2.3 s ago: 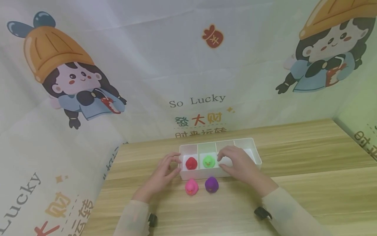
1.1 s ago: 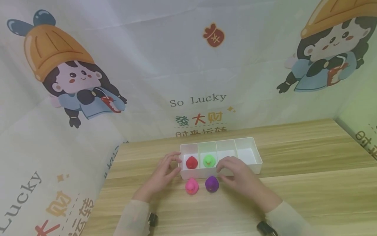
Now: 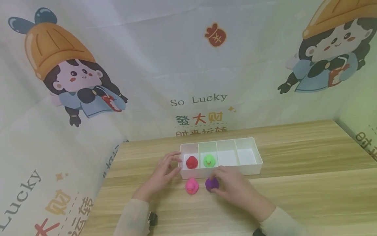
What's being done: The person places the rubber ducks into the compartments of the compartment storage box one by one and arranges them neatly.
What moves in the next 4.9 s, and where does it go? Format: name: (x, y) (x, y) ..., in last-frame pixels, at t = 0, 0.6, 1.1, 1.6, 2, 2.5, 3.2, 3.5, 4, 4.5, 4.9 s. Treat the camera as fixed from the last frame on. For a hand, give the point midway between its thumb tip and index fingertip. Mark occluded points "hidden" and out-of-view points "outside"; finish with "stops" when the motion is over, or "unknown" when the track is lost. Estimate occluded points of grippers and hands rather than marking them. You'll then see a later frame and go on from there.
purple rubber duck: (212, 184) (212, 185) (212, 185) (212, 184) (213, 185) (211, 182) (211, 179) (212, 176) (215, 171) (219, 165) (224, 160)
right hand: (205, 181) (204, 182) (203, 182) (203, 181) (204, 181) (203, 178) (204, 175) (205, 173) (207, 168) (211, 163) (215, 159)

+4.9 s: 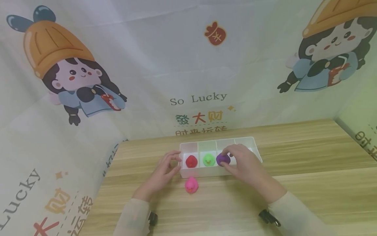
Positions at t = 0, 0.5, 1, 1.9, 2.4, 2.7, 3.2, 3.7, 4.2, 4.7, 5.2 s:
right hand: (215, 158) (218, 154) (219, 154) (219, 155) (220, 155) (217, 155) (215, 154) (204, 162) (195, 174) (188, 177) (184, 178)

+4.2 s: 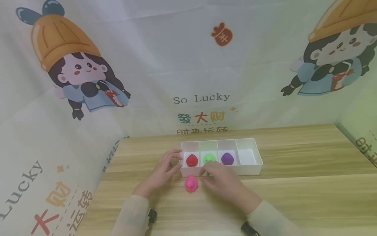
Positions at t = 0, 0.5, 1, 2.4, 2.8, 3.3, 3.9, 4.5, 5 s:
pink rubber duck: (191, 184) (191, 184) (191, 184) (191, 184) (193, 185) (197, 184) (201, 180) (205, 178) (208, 176)
right hand: (196, 173) (188, 176) (185, 176) (183, 179) (183, 178) (187, 179) (192, 177) (198, 176) (201, 173)

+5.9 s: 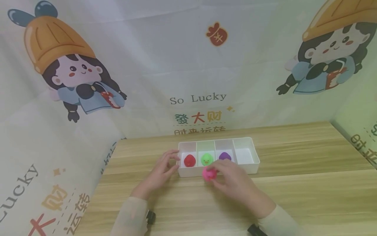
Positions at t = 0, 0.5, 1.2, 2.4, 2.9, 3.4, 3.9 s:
pink rubber duck: (210, 174) (214, 170) (222, 164) (237, 155) (242, 152) stops
right hand: (203, 171) (206, 167) (213, 163) (228, 153) (233, 151) stops

